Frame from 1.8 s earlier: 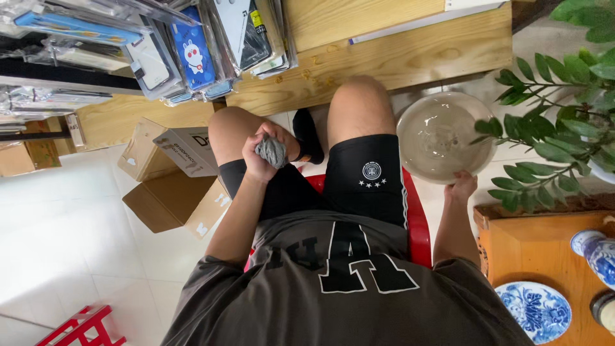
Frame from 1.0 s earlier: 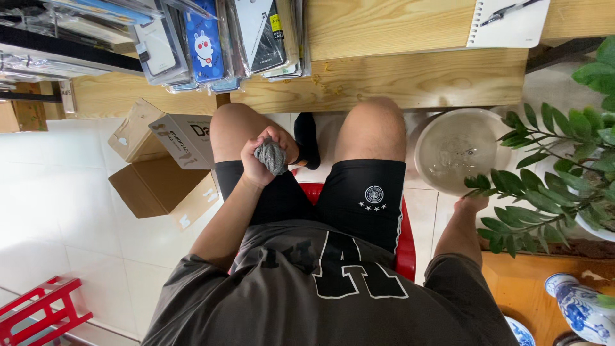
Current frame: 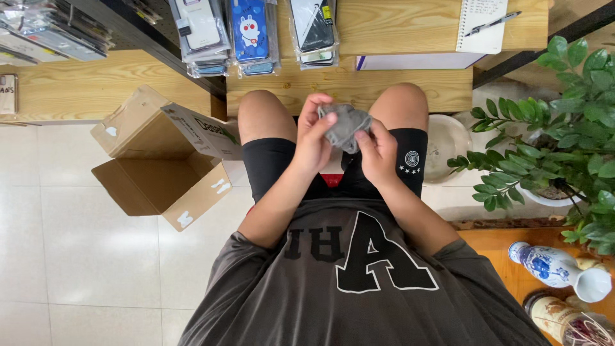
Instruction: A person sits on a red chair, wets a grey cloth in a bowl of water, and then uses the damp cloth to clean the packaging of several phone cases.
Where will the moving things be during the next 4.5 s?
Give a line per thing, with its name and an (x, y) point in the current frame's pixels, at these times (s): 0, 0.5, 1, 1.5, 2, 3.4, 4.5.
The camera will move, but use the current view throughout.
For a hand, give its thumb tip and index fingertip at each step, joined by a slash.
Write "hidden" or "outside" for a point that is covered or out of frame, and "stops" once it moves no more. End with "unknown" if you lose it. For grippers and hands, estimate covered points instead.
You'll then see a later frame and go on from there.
grey cloth: (344, 126) (351, 121) (317, 124) (321, 123) (316, 132) (324, 125) (333, 101)
left hand: (332, 117)/(327, 104) (349, 131)/(352, 104) (309, 113)/(316, 116) (315, 112)/(317, 115) (312, 124)/(314, 122) (326, 120)/(325, 120) (335, 116)/(337, 91)
right hand: (359, 134)/(358, 126) (349, 146)/(350, 134) (428, 184)/(427, 181) (423, 165)/(427, 163) (422, 157)/(428, 160) (444, 108)/(447, 101) (336, 122)/(338, 97)

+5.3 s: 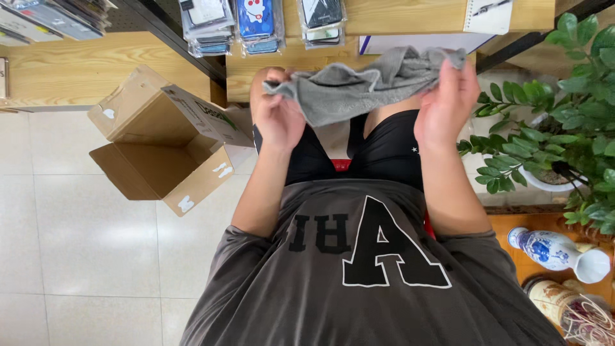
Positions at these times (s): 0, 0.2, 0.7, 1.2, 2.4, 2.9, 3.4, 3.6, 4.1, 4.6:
grey cloth: (365, 85) (369, 85) (345, 105) (347, 95) hidden hidden (362, 18) (352, 60) (345, 89) (347, 101)
left hand: (284, 99)/(284, 95) (265, 108)/(294, 94) (319, 98)/(326, 87) (293, 82)/(290, 80) unknown
right hand: (448, 67)/(440, 62) (443, 56)/(450, 43) (380, 96)/(357, 88) (400, 80)/(404, 76) unknown

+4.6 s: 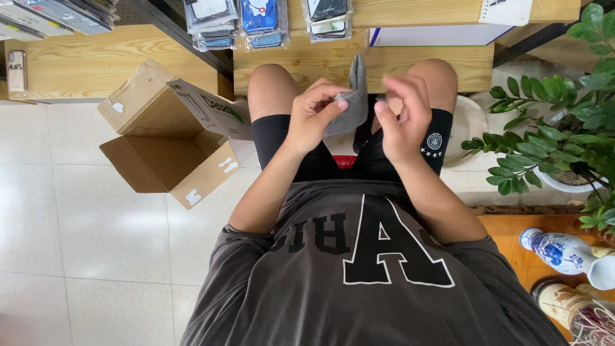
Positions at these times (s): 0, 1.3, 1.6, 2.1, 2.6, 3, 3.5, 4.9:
grey cloth: (352, 99) (370, 103) (356, 110) (364, 100) (360, 102) (368, 102) (357, 97) (339, 101)
packaged black and white phone case: (327, 8) (327, 8) (327, 8) (327, 8) outside (338, 53) (330, 66) (325, 90)
left hand: (348, 107)/(351, 93) (330, 91)/(321, 69) (340, 111)/(334, 66) (317, 12)/(307, 28) (311, 23)/(304, 33) (321, 98)/(314, 91) (321, 88)/(312, 77) (298, 101)/(333, 82)
right hand: (373, 106)/(379, 80) (386, 109)/(376, 98) (364, 120)/(356, 107) (390, 90)/(376, 87) (384, 93)/(374, 87) (387, 89)/(379, 87) (370, 83)/(368, 84) (327, 151)/(313, 114)

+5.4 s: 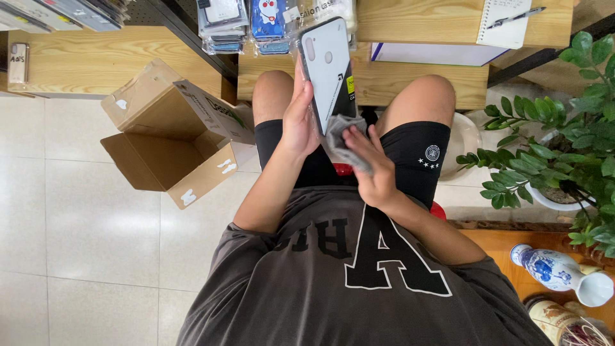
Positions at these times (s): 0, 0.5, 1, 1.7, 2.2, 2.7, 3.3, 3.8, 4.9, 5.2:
grey cloth: (347, 140) (365, 84) (347, 134) (368, 99) (359, 102) (384, 123) (352, 124) (347, 131) (350, 129) (359, 96)
packaged black and white phone case: (328, 77) (344, 115) (339, 88) (348, 126) (338, 129) (336, 111) (337, 111) (351, 111) (349, 111) (352, 145)
left hand: (310, 87)/(306, 51) (327, 119)/(352, 93) (320, 93)/(318, 64) (357, 140)/(357, 92) (361, 141)/(368, 105) (332, 107)/(314, 71) (302, 103)/(349, 96) (323, 131)/(351, 112) (318, 120)/(342, 97) (347, 146)/(345, 103)
right hand: (359, 162)/(350, 147) (347, 126)/(343, 92) (344, 164)/(328, 146) (371, 138)/(364, 101) (351, 141)/(337, 108) (396, 109)/(381, 102) (355, 148)/(343, 119) (329, 177)/(313, 140) (334, 172)/(320, 134) (366, 118)/(356, 87)

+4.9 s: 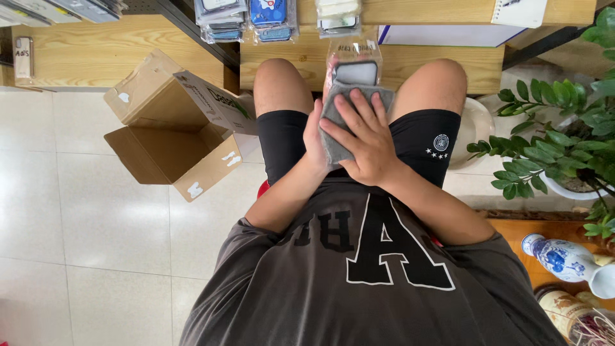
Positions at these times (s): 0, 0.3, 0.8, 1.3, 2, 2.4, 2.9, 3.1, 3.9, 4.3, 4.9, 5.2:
grey cloth: (352, 120) (361, 85) (357, 101) (389, 93) (368, 84) (376, 133) (351, 121) (362, 112) (347, 132) (349, 145) (363, 90) (346, 133)
packaged black and white phone case: (351, 101) (353, 137) (345, 160) (353, 134) (357, 148) (321, 99) (339, 106) (351, 102) (348, 79) (329, 75) (347, 108) (344, 87)
left hand: (319, 110)/(344, 86) (349, 138)/(348, 92) (356, 137)/(360, 97) (351, 139)/(349, 77) (348, 139)/(359, 89) (302, 90)/(273, 40) (336, 88)/(327, 70) (321, 100)/(356, 80) (323, 92)/(331, 57) (313, 83)/(301, 40) (323, 121)/(341, 82) (321, 96)/(316, 55)
right hand: (335, 165)/(320, 126) (368, 108)/(357, 75) (335, 142)/(325, 109) (400, 98)/(385, 81) (372, 103)/(368, 70) (395, 115)/(376, 108) (355, 150)/(347, 122) (356, 145)/(345, 117) (332, 158)/(318, 140) (359, 160)/(347, 141) (341, 132)/(334, 100) (334, 173)/(321, 143)

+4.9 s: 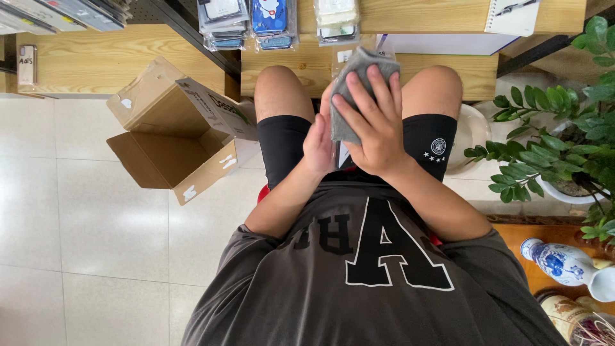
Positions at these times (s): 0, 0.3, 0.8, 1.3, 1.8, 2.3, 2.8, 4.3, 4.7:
grey cloth: (361, 92) (346, 135) (398, 109) (365, 96) (392, 103) (361, 112) (385, 114) (404, 83) (362, 111)
packaged black and white phone case: (346, 111) (343, 90) (354, 110) (349, 132) (343, 107) (335, 94) (326, 73) (346, 111) (330, 83)
left hand: (322, 123)/(340, 85) (320, 100)/(315, 60) (347, 126)/(338, 80) (353, 146)/(362, 117) (328, 107)/(330, 72) (321, 92)/(322, 62) (313, 80)/(310, 60) (338, 105)/(334, 93) (320, 85)/(315, 65)
right hand: (340, 134)/(334, 103) (334, 175)/(320, 145) (414, 115)/(402, 111) (354, 118)/(341, 95) (411, 93)/(394, 84) (362, 122)/(363, 93) (393, 114)/(394, 85) (412, 91)/(417, 64) (365, 126)/(365, 101)

